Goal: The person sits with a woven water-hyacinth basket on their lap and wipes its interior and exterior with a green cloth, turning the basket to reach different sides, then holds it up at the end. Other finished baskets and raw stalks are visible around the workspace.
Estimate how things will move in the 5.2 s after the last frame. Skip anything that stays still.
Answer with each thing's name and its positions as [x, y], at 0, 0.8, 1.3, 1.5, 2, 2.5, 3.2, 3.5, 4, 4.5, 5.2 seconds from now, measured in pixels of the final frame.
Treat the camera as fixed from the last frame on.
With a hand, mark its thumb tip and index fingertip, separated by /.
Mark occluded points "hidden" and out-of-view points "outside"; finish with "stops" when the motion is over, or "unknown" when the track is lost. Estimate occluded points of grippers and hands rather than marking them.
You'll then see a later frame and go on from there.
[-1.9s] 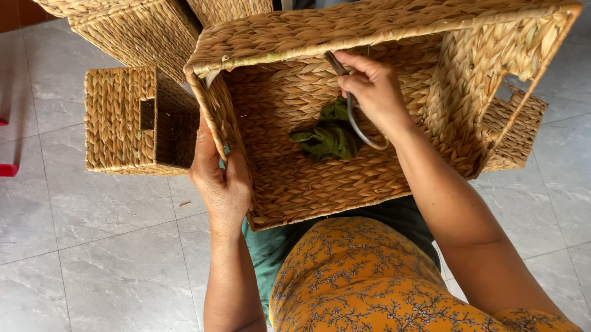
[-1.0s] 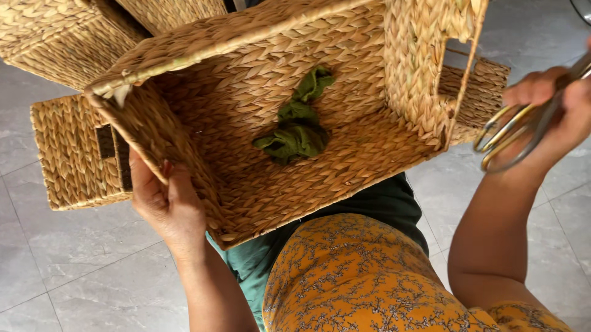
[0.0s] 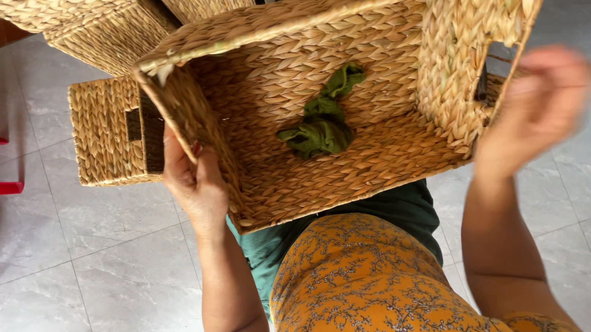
large woven water-hyacinth basket: [328, 106] [333, 105] [333, 107] [333, 105] [332, 107] [339, 100] [327, 112] [327, 117] [323, 114] [335, 120] [355, 124]
green cloth: [320, 120] [320, 122] [316, 135] [315, 135] [313, 134] [323, 126] [249, 90] [348, 59] [244, 86] [354, 90] [266, 152]
left hand: [206, 152]/[180, 109] [202, 155]/[173, 114] [204, 154]/[173, 111] [203, 151]/[172, 112] [200, 159]/[174, 114] [202, 150]/[172, 110] [171, 178]/[131, 128] [187, 168]/[142, 124] [183, 172]/[132, 132] [195, 169]/[152, 130] [206, 179]/[159, 137]
right hand: [520, 84]/[536, 68] [317, 146]/[308, 131] [313, 92]/[287, 73] [313, 92]/[287, 69] [295, 99]/[285, 73] [329, 126]/[315, 114] [292, 74]/[268, 51] [375, 47]/[362, 5] [236, 141]/[202, 131] [387, 87]/[378, 62] [291, 170]/[268, 157]

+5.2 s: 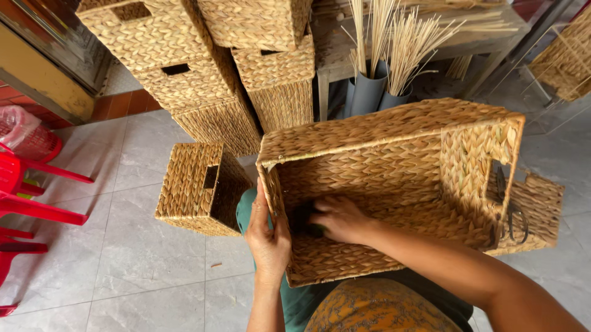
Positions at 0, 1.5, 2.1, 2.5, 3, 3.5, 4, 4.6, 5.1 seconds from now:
large woven water-hyacinth basket: [383, 189] [348, 197] [365, 188] [361, 187] [366, 182] [374, 183] [364, 175] [369, 177] [384, 174]
green cloth: [309, 219] [376, 207] [286, 174] [377, 171] [332, 182] [397, 148] [331, 166] [411, 188] [325, 238]
left hand: [276, 215]/[261, 180] [253, 217]/[236, 188] [264, 213]/[250, 179] [259, 223]/[247, 185] [265, 220]/[251, 184] [270, 219]/[255, 183] [264, 218]/[248, 182] [275, 206]/[259, 182] [279, 211]/[268, 188]
right hand: [329, 234]/[312, 221] [412, 210]/[388, 206] [296, 200]/[281, 184] [408, 172]/[392, 160] [302, 213]/[295, 191] [414, 150]/[413, 131] [308, 196]/[298, 181] [409, 206]/[396, 196] [329, 239]/[324, 232]

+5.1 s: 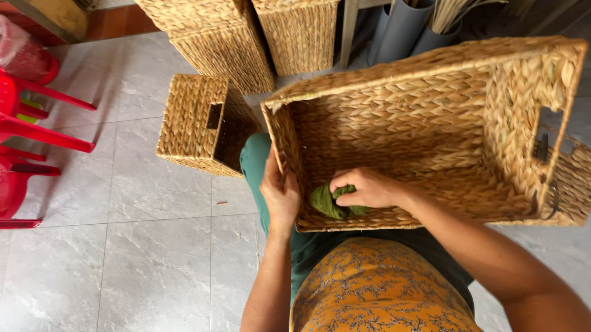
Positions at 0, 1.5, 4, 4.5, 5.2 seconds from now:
large woven water-hyacinth basket: [416, 138] [156, 97] [141, 100] stops
green cloth: [334, 200] [413, 132] [384, 103] [419, 106] [464, 156]
woven water-hyacinth basket: hidden hidden outside outside [349, 131]
left hand: [287, 167]/[278, 140] [102, 149]/[58, 139] outside outside [233, 96]/[242, 106]
right hand: [339, 203]/[334, 193] [445, 113]/[440, 104] [389, 85]/[385, 79] [450, 89]/[444, 88] [463, 156]/[455, 150]

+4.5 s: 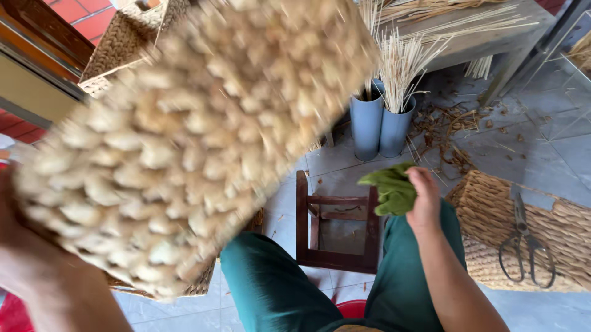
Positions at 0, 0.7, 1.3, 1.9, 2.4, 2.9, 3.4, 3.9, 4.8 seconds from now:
large woven water-hyacinth basket: [171, 281] [171, 281] [171, 281] [171, 281] [171, 281] [171, 281] [142, 231] [120, 249] outside
green cloth: [392, 189] [451, 229] [446, 246] [272, 242] [369, 186] [425, 174] [424, 170] [423, 169] [430, 171]
woven water-hyacinth basket: [199, 143] [329, 222] [334, 220] [335, 216] [340, 209] [355, 207] [356, 204] [355, 204] [360, 201]
left hand: [26, 175]/[59, 204] [223, 209]/[232, 215] [241, 219]/[247, 224] [243, 218]/[250, 224] [256, 208]/[258, 212] [190, 235]/[176, 229] [141, 280]/[118, 282] [142, 289]/[121, 291] outside
right hand: [414, 171]/[409, 171] [449, 230]/[441, 223] [467, 229]/[470, 226] [257, 293]/[239, 262] [367, 210]/[360, 194] [425, 186]/[442, 166] [428, 184]/[443, 163] [424, 180]/[442, 163] [432, 187]/[448, 162]

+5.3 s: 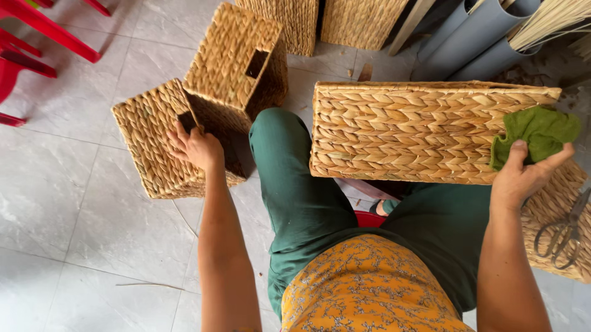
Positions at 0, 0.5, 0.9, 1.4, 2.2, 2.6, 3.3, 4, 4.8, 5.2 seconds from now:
large woven water-hyacinth basket: [174, 143] [191, 147] stops
metal scissors: [565, 231] [565, 231] [565, 231] [565, 231] [565, 231] [565, 231] [565, 231] [565, 231] [565, 231] [588, 261]
green cloth: [534, 136] [529, 142] [492, 148] [360, 156] [341, 142] [442, 125] [348, 124] [580, 213] [557, 272] [540, 299]
woven water-hyacinth basket: [429, 131] [416, 137] [413, 134] [415, 133] [415, 129] [414, 131] [418, 128] [400, 131] [399, 124] [390, 120]
woven basket with handle slot: [559, 221] [559, 221] [559, 221] [559, 221] [559, 221] [559, 221] [559, 221] [559, 221] [551, 233] [558, 272]
left hand: [196, 129]/[201, 121] [297, 117]/[287, 93] [312, 113]/[304, 86] [314, 113]/[307, 88] [309, 111]/[307, 87] [313, 112]/[308, 88] [318, 113]/[309, 85] [307, 112]/[298, 87] [310, 106]/[302, 82] [305, 100]/[298, 77]
right hand: [522, 148]/[569, 134] [517, 155]/[561, 145] [447, 165]/[474, 154] [353, 192]/[352, 172] [321, 178]/[328, 159] [435, 149]/[442, 137] [325, 166]/[327, 140] outside [583, 271]/outside [563, 303]/[590, 331]

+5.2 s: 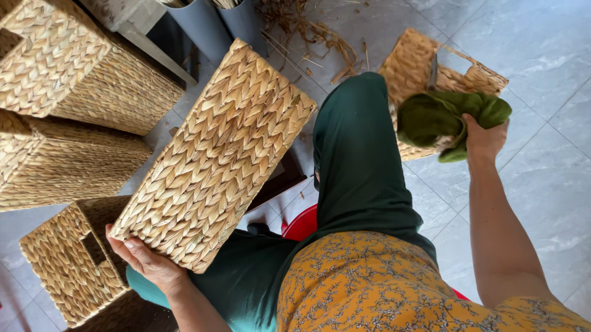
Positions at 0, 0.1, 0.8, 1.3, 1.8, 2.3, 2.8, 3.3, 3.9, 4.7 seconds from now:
metal scissors: [434, 72] [434, 73] [425, 117] stops
green cloth: [450, 121] [450, 119] [447, 83] [254, 191] [285, 116] [218, 200] [265, 66] [191, 193] [282, 78] [299, 119]
woven water-hyacinth basket: [214, 157] [213, 157] [227, 148] [231, 146] [231, 146] [231, 142] [225, 144] [230, 136] [228, 145] [238, 148]
left hand: [127, 244]/[111, 228] [127, 244]/[111, 227] [138, 236]/[118, 221] [139, 236]/[120, 221] [148, 229]/[127, 214] [144, 234]/[123, 219] [146, 228]/[126, 214] [146, 233]/[127, 214] [150, 228]/[133, 207] [165, 220]/[140, 205]
right hand: [461, 109]/[496, 104] [463, 108]/[499, 107] [443, 85]/[457, 63] [229, 238]/[212, 225] [290, 121]/[277, 114] [204, 234]/[179, 237] [270, 75]/[251, 64] [188, 233]/[152, 238] [282, 91]/[257, 81] [311, 152]/[294, 152]

